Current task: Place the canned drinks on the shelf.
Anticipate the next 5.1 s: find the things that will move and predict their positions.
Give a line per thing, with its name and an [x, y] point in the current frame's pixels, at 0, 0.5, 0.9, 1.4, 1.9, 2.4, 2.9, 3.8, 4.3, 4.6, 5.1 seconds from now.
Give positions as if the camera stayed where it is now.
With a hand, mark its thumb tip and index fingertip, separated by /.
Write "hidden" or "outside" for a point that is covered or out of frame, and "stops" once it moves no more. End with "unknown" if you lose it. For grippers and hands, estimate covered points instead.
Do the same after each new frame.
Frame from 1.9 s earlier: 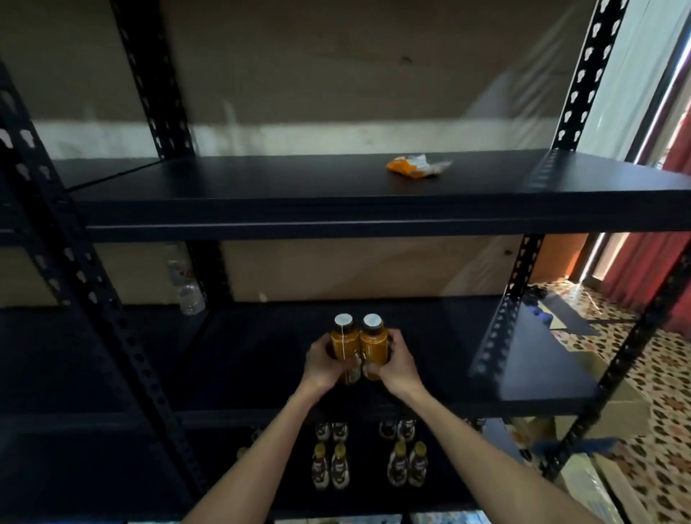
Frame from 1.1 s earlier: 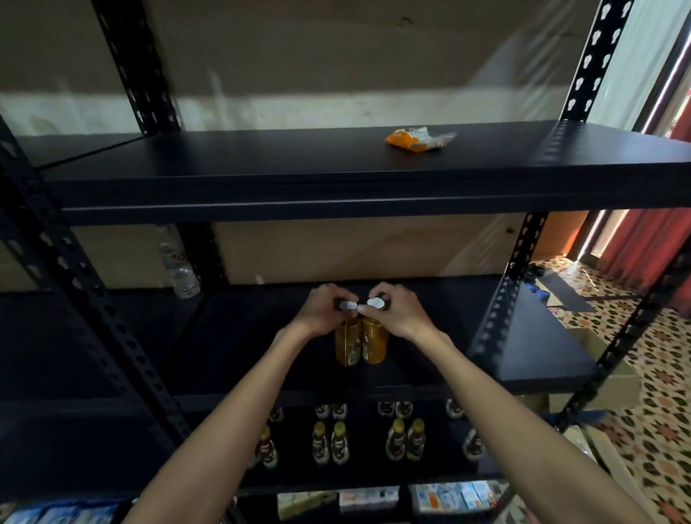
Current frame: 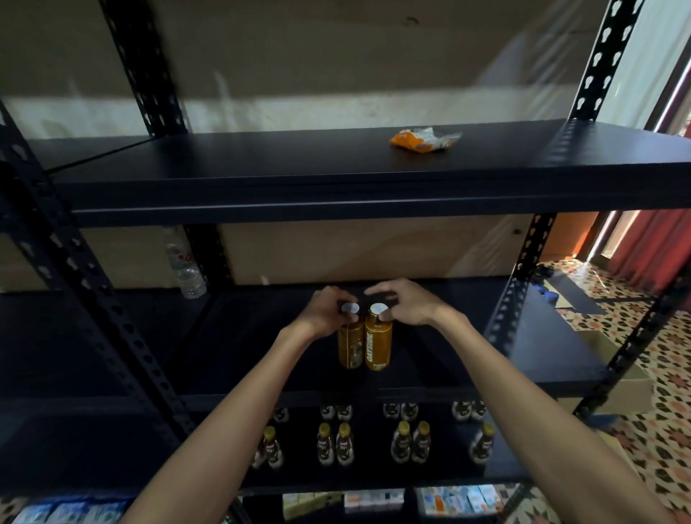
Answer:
amber Oatside drink bottle: [351, 339] [350, 338] [351, 337] [352, 340] [353, 340] [348, 334] [278, 308] [244, 270] stops
amber Oatside drink bottle: [378, 338] [379, 338] [379, 337] [380, 338] [380, 339] [376, 331] [303, 306] [267, 267] stops
left hand: [355, 317]/[356, 300] [354, 317]/[358, 301] [363, 312]/[352, 304] [361, 313]/[360, 306] [360, 324]/[360, 296] [358, 341]/[342, 329] [283, 314]/[270, 306] [244, 275]/[239, 273] [246, 273]/[238, 270] [252, 286]/[228, 280] [294, 344]/[294, 338]
right hand: [381, 317]/[365, 294] [373, 314]/[366, 296] [372, 314]/[366, 303] [372, 314]/[366, 303] [374, 316]/[367, 304] [373, 349]/[384, 322] [297, 322]/[312, 306] [260, 284]/[273, 273] [265, 282]/[279, 268] [269, 291]/[289, 271] [303, 332]/[304, 322]

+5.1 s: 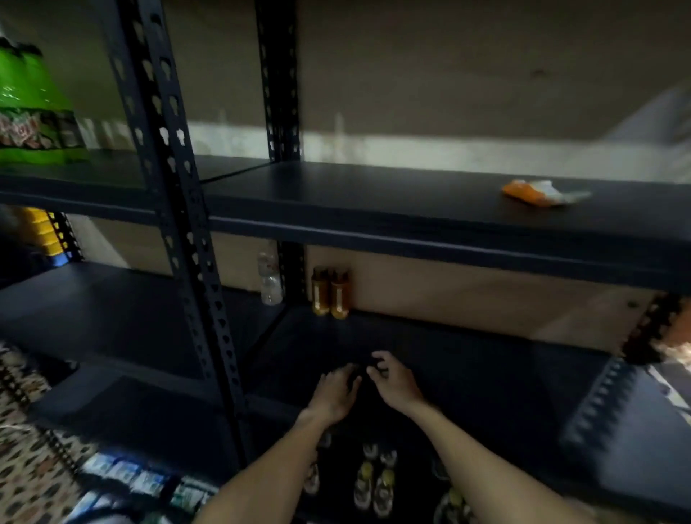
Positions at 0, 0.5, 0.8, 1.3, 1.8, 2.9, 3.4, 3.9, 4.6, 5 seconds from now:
amber Oatside drink bottle: hidden outside outside outside outside outside outside [437, 484] [448, 390] [450, 388]
amber Oatside drink bottle: hidden outside outside outside outside outside outside [482, 505] [481, 400] [481, 395]
left hand: [358, 376]/[359, 369] [403, 520]/[404, 493] outside outside outside outside outside outside/[436, 474] [463, 430]/[450, 388] [464, 425]/[450, 385]
right hand: [370, 366]/[372, 355] outside/[413, 499] outside outside outside outside outside outside/[491, 497] [465, 426]/[491, 397] [463, 422]/[489, 393]

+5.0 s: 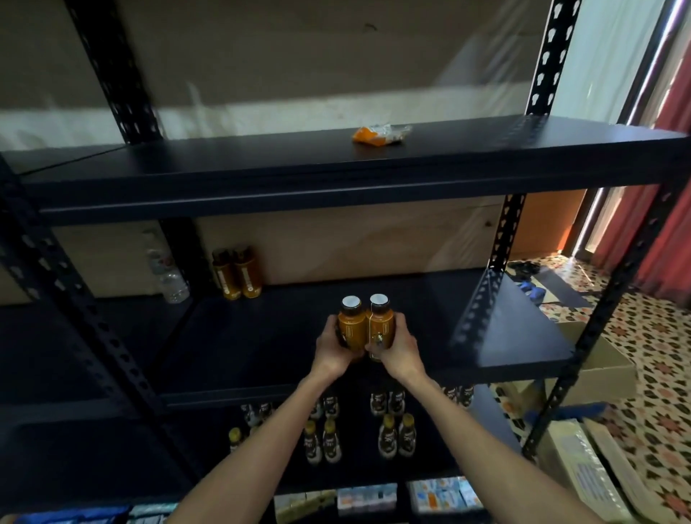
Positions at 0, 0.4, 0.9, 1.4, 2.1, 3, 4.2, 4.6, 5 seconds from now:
amber Oatside drink bottle: [352, 325] [353, 334] [351, 333] [353, 331] [353, 331] [353, 330] [319, 302] [307, 278] [307, 269]
amber Oatside drink bottle: [380, 324] [379, 333] [379, 331] [379, 331] [379, 331] [379, 328] [345, 301] [329, 277] [329, 267]
left hand: [367, 352]/[351, 323] [351, 311]/[369, 301] [347, 316]/[361, 298] [363, 313]/[352, 296] [356, 318]/[355, 295] [355, 316]/[356, 296] [322, 302]/[309, 294] [308, 279]/[299, 279] [304, 276]/[294, 265]
right hand: [367, 350]/[385, 320] [370, 306]/[369, 295] [376, 305]/[373, 301] [376, 304]/[374, 299] [371, 306]/[365, 291] [370, 309]/[370, 287] [335, 312]/[346, 292] [319, 286]/[329, 277] [326, 283]/[326, 278]

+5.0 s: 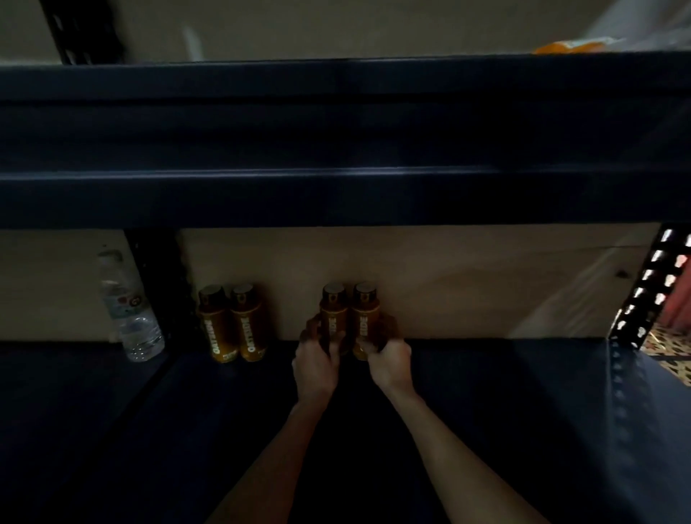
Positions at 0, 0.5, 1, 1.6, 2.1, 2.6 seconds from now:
left hand: [335, 335]/[319, 316] [341, 351]/[311, 333] outside/[357, 485] outside outside outside
right hand: [366, 347]/[367, 338] [367, 354]/[386, 332] [387, 508]/[384, 452] outside outside outside

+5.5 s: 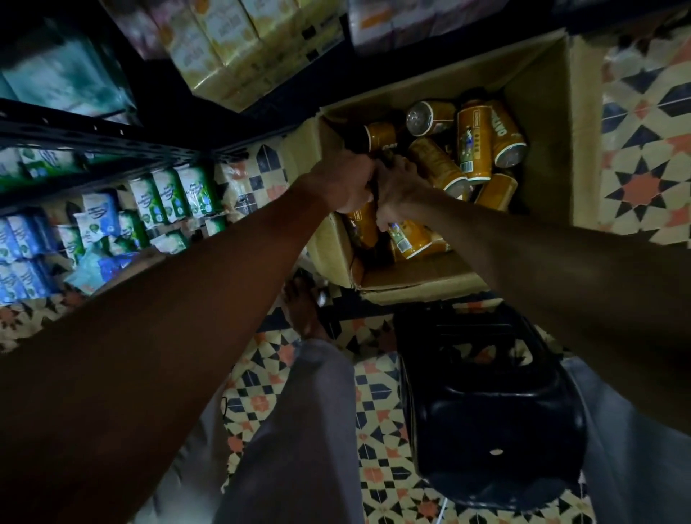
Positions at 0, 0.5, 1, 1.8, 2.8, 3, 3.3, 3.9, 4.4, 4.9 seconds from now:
amber Oatside drink bottle: [362, 223] [392, 224] [484, 288] hidden hidden hidden hidden hidden hidden hidden
amber Oatside drink bottle: [405, 230] [445, 229] [587, 272] hidden hidden hidden hidden hidden hidden hidden
left hand: [372, 194]/[367, 176] [396, 225]/[395, 193] [508, 307]/[497, 245] unknown
right hand: [374, 195]/[375, 168] [432, 231]/[441, 178] [563, 292]/[594, 204] unknown

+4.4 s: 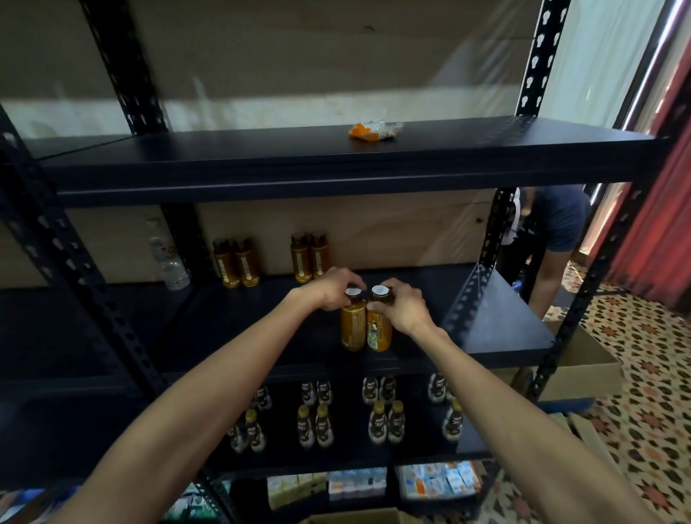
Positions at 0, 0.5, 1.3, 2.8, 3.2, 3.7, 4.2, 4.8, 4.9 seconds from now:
amber Oatside drink bottle: [353, 321] [353, 319] [353, 319] [353, 317] [362, 304] [376, 269] [379, 248] stops
amber Oatside drink bottle: [379, 320] [379, 318] [379, 317] [379, 316] [388, 306] [398, 271] [399, 251] stops
left hand: [351, 302]/[364, 283] [359, 304]/[354, 284] [358, 304]/[353, 282] [363, 311]/[335, 289] [374, 309]/[358, 298] [386, 276]/[371, 268] [388, 257]/[375, 250] [392, 260]/[365, 249] [388, 266]/[362, 256]
right hand: [366, 306]/[378, 290] [367, 306]/[378, 289] [371, 296]/[372, 283] [376, 313]/[393, 283] [382, 315]/[394, 298] [394, 278]/[404, 266] [400, 265]/[402, 249] [397, 265]/[409, 250] [399, 267]/[413, 255]

